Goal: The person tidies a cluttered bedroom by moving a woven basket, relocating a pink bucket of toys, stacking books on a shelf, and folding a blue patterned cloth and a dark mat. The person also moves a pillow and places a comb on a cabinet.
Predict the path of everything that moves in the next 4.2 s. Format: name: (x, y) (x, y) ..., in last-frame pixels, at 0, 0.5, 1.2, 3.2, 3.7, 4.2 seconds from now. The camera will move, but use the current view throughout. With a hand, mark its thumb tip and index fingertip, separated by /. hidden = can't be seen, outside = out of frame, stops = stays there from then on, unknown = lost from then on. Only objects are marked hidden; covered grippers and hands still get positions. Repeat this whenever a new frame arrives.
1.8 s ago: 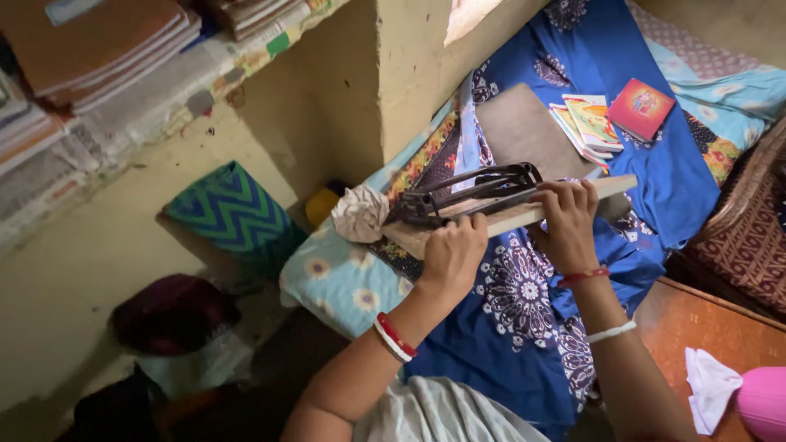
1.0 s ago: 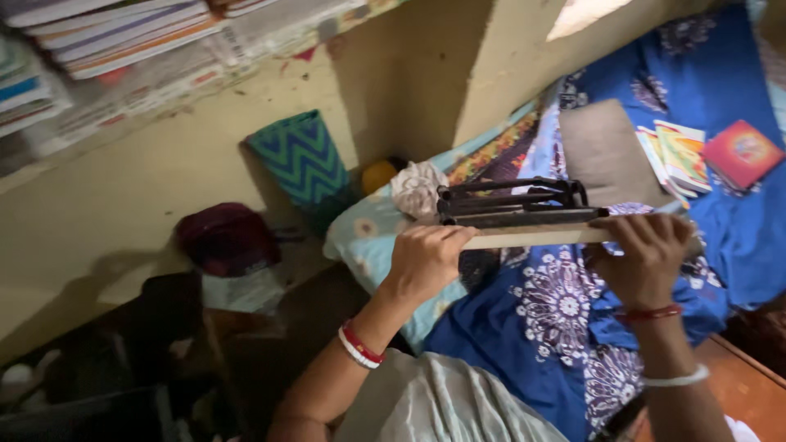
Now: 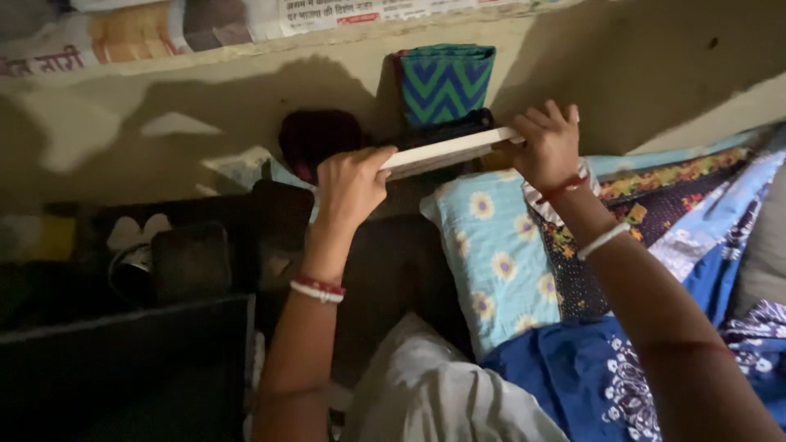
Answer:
woven-pattern folding lap table: (448, 150) (421, 119) (416, 125) hidden (418, 125) (491, 255)
left hand: (385, 169)/(394, 149) (389, 135)/(393, 120) (389, 127)/(395, 113) unknown
right hand: (499, 145)/(512, 131) (469, 123)/(466, 107) (454, 118)/(454, 110) unknown

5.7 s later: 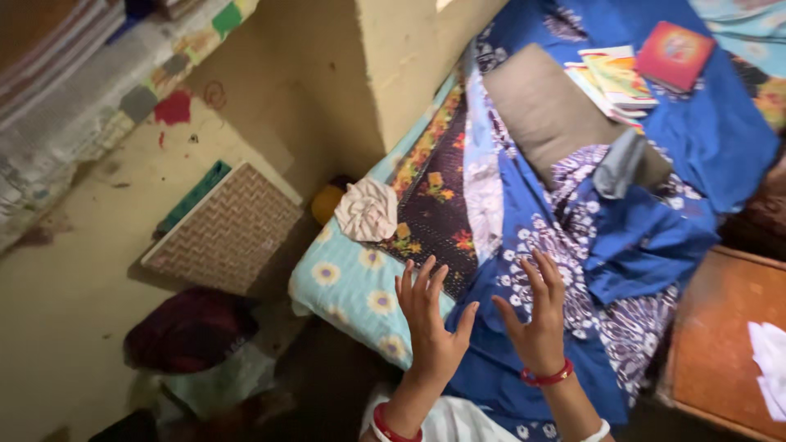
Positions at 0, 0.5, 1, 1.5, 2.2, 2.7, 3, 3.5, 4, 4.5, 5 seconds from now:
left hand: (475, 302)/(443, 267) (562, 315)/(548, 269) (556, 340)/(556, 286) outside/(673, 407) outside outside outside outside outside outside outside
right hand: (496, 297)/(524, 260) (638, 345)/(697, 322) (640, 404)/(714, 403) outside outside outside outside outside outside outside outside

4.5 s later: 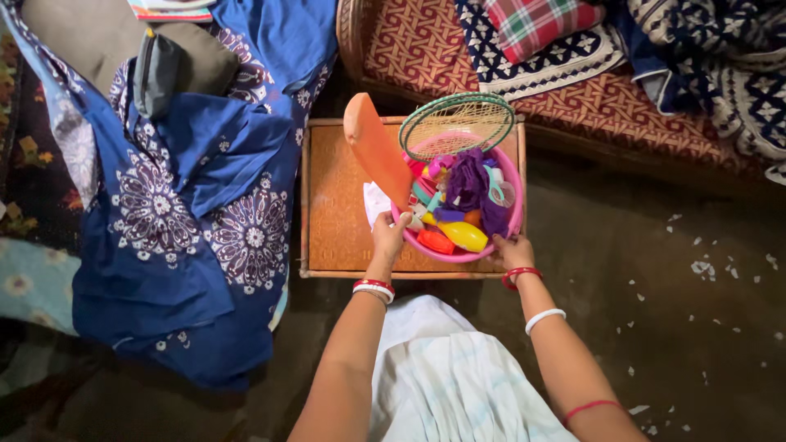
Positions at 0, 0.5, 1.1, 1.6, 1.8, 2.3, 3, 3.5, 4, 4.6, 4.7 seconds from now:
pink bucket of toys: (457, 203) (473, 196) (409, 188) (248, 295) (210, 344) (135, 375) (49, 337) (19, 314) outside (7, 313) (10, 314)
left hand: (409, 213)/(397, 213) (416, 206)/(418, 211) (349, 264)/(339, 248) (219, 422)/(181, 411) outside outside outside outside outside outside outside
right hand: (495, 233)/(497, 232) (504, 229)/(506, 231) (463, 220)/(467, 210) (300, 311)/(303, 308) (248, 357)/(254, 354) (153, 381)/(163, 376) (47, 348)/(63, 346) (4, 329)/(16, 328) outside outside outside

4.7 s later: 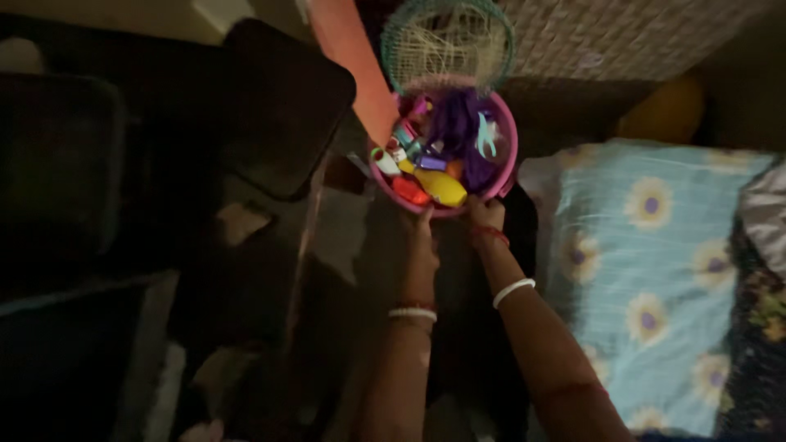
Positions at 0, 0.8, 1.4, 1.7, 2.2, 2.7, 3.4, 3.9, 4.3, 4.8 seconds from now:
pink bucket of toys: (445, 150) (405, 130) (448, 131) (448, 131) (448, 131) (448, 131) (448, 131) hidden hidden hidden
left hand: (431, 211)/(408, 207) (400, 180)/(373, 179) (532, 218)/(479, 190) outside/(563, 331) outside outside outside outside outside outside
right hand: (470, 196)/(472, 198) (438, 168)/(440, 168) (559, 222)/(581, 198) outside outside outside outside outside outside outside

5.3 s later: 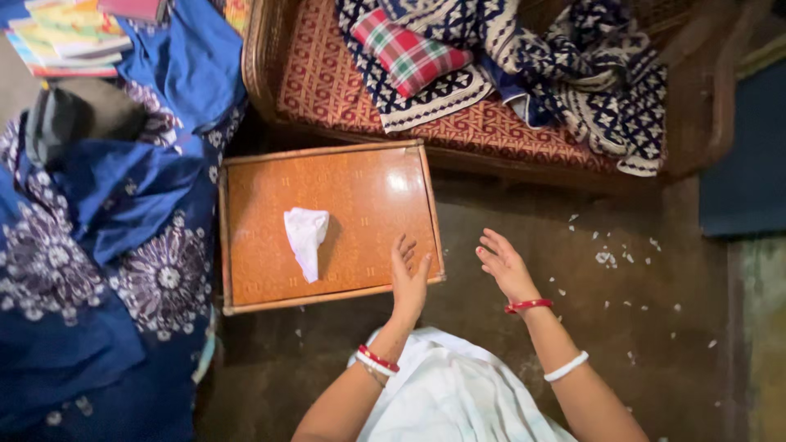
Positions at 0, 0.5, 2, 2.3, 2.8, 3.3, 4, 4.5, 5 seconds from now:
orange wooden coffee table: (329, 225) (329, 225) (374, 230) (400, 224) (424, 221) (429, 216) stops
left hand: (428, 257)/(401, 235) (478, 238)/(453, 231) (484, 279)/(468, 279) (494, 282)/(478, 281) (515, 256)/(499, 255) (543, 254)/(524, 251) (516, 359)/(485, 352) outside outside
right hand: (482, 250)/(487, 231) (492, 222)/(486, 220) (456, 238)/(463, 242) (486, 240)/(488, 245) (517, 236)/(517, 244) (546, 231)/(538, 228) (558, 280)/(536, 270) (412, 369)/(388, 359) (333, 305)/(314, 295)

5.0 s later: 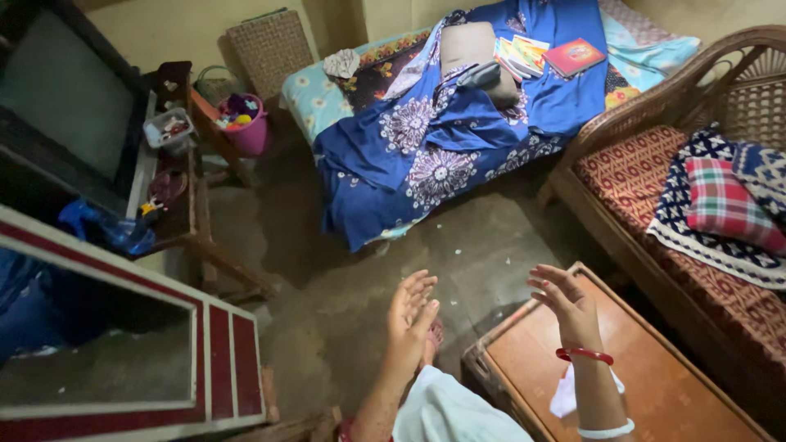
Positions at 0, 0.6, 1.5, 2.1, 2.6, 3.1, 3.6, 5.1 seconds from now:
stack of colorful notebooks: (521, 56) (521, 56) (521, 56) (521, 56) (521, 56) (536, 60) (534, 70) (504, 37)
left hand: (434, 304)/(426, 275) (479, 179)/(473, 159) (526, 63)/(525, 51) (529, 30)/(524, 23) (536, 42)/(529, 37) (519, 62)/(511, 59) (514, 66)/(502, 67) (498, 40)/(487, 35)
right hand: (548, 284)/(540, 270) (551, 177)/(545, 168) (602, 78)/(600, 72) (592, 49)/(589, 48) (571, 73)/(566, 73) (548, 87)/(550, 90) (537, 97)/(554, 97) (506, 59)/(505, 53)

